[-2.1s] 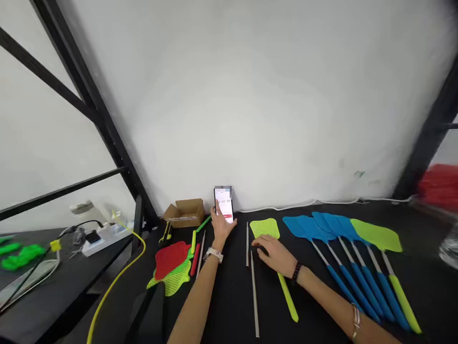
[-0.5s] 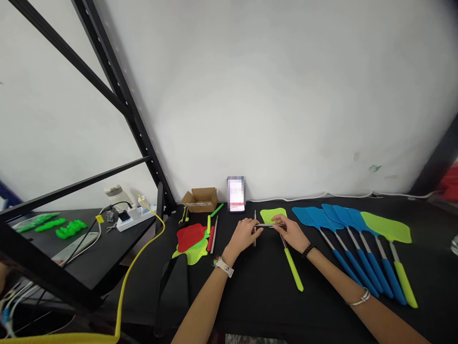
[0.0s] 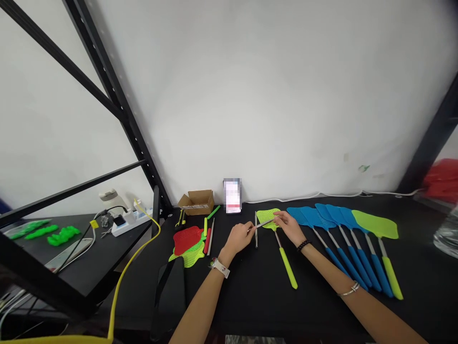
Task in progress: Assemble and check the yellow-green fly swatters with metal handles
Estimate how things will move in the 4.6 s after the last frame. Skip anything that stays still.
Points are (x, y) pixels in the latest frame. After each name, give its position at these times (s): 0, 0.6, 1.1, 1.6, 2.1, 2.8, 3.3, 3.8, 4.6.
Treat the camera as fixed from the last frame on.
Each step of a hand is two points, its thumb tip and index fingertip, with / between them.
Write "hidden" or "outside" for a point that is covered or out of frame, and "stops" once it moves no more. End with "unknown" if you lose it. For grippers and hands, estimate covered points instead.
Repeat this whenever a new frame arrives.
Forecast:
long metal rod: (266, 223) (267, 227) (270, 222) (272, 226) (280, 232) (280, 235) (280, 236) (279, 237) (286, 218)
yellow-green handle grip: (205, 227) (205, 227) (205, 227) (205, 227) (205, 227) (205, 227) (205, 227) (224, 231) (265, 239)
left hand: (255, 227)/(253, 231) (263, 232)/(261, 233) (267, 233)/(266, 237) (244, 220)/(243, 223) (211, 223)/(208, 221) (199, 239)/(202, 237) (196, 260)/(201, 250) unknown
right hand: (275, 216)/(274, 215) (279, 213)/(281, 210) (268, 218)/(263, 219) (275, 213)/(270, 220) (275, 213)/(271, 222) (273, 217)/(271, 225) (273, 219)/(270, 227) (271, 222)/(268, 228) (289, 206)/(279, 211)

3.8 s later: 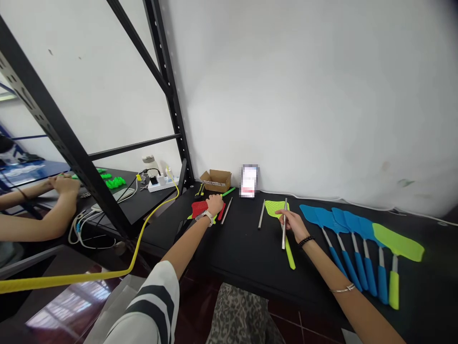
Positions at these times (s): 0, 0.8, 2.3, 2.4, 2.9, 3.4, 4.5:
long metal rod: (285, 224) (295, 208) (272, 201) (272, 200) (270, 201) (269, 199) (264, 202)
yellow-green handle grip: (236, 208) (271, 222) (272, 226) (272, 226) (268, 221) (263, 220) hidden
right hand: (280, 209)/(276, 214) (301, 197)/(290, 200) (274, 194)/(271, 207) (272, 195)/(271, 207) (270, 197)/(267, 201) (268, 174)/(270, 189) (266, 194)/(261, 195)

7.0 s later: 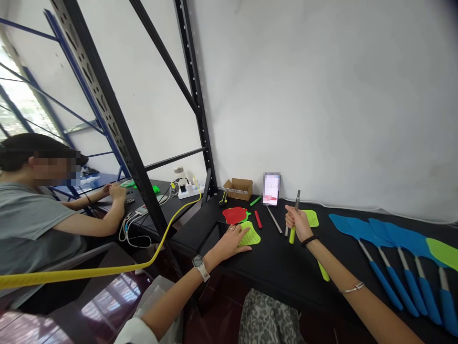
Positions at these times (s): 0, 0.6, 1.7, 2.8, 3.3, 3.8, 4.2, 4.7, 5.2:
yellow-green mesh swatter head: (248, 234) (273, 265) (288, 164) (302, 163) (301, 163) (299, 164) (293, 165) (299, 162) (313, 165)
left hand: (251, 249)/(250, 231) (259, 267)/(271, 266) (280, 165)/(280, 161) (291, 165)/(291, 162) (290, 165)/(290, 161) (290, 165)/(289, 159) (283, 168)/(284, 165) (290, 166)/(289, 163) (304, 168)/(304, 170)

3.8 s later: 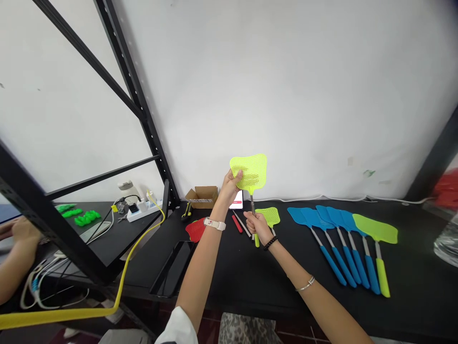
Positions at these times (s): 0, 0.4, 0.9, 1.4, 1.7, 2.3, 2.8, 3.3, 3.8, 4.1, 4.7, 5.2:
long metal rod: (253, 214) (255, 214) (256, 212) (257, 212) (254, 217) (249, 223) (249, 229) (250, 232) (249, 231) (250, 231) (248, 229) (239, 223)
yellow-green handle grip: (257, 240) (258, 240) (257, 238) (257, 242) (263, 249) (276, 257) (271, 260) (268, 264) (268, 267) (268, 268) (263, 262) (259, 253)
yellow-green mesh swatter head: (249, 172) (244, 173) (249, 171) (263, 175) (238, 180) (227, 200) (230, 200) (232, 199) (234, 198) (233, 198) (233, 198) (222, 198)
left hand: (245, 171)/(245, 164) (240, 174)/(241, 171) (245, 172)/(245, 169) (259, 173)/(260, 174) (238, 185)/(238, 183) (234, 205)/(234, 201) (237, 206)/(239, 207) (240, 207)/(243, 209) (240, 207)/(243, 209) (239, 207)/(242, 210) (239, 208)/(245, 211) (231, 205)/(236, 208)
right hand: (244, 212)/(253, 221) (245, 212)/(255, 221) (246, 211)/(256, 221) (248, 209)/(256, 220) (245, 217)/(254, 223) (246, 231)/(250, 234) (244, 229)/(247, 233) (244, 229)/(248, 234) (244, 228)/(250, 233) (245, 227)/(251, 233) (244, 227)/(246, 232) (241, 227)/(243, 234)

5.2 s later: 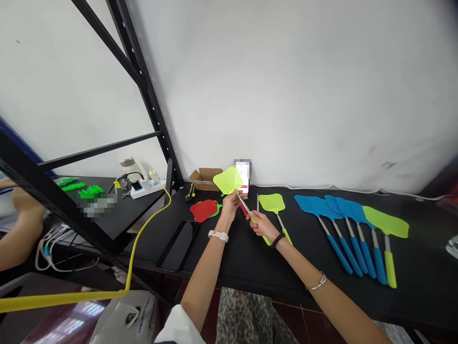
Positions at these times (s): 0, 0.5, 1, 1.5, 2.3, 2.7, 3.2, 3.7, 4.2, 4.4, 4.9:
yellow-green handle grip: (264, 237) (262, 239) (262, 239) (262, 238) hidden hidden hidden (255, 219) (265, 238) (266, 240) (265, 243)

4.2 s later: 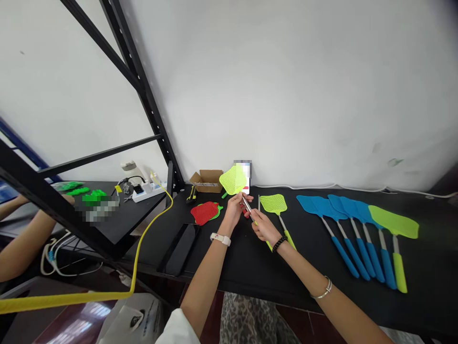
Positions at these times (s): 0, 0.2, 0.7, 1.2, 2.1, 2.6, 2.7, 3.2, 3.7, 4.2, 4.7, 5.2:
left hand: (243, 192)/(246, 196) (236, 189)/(242, 191) (237, 190)/(238, 192) (236, 189)/(240, 193) (241, 194)/(245, 196) (235, 196)/(239, 196) stops
right hand: (251, 209)/(247, 217) (249, 210)/(248, 219) (249, 213)/(249, 222) (250, 213)/(249, 221) (253, 212)/(252, 219) (250, 215)/(254, 224) stops

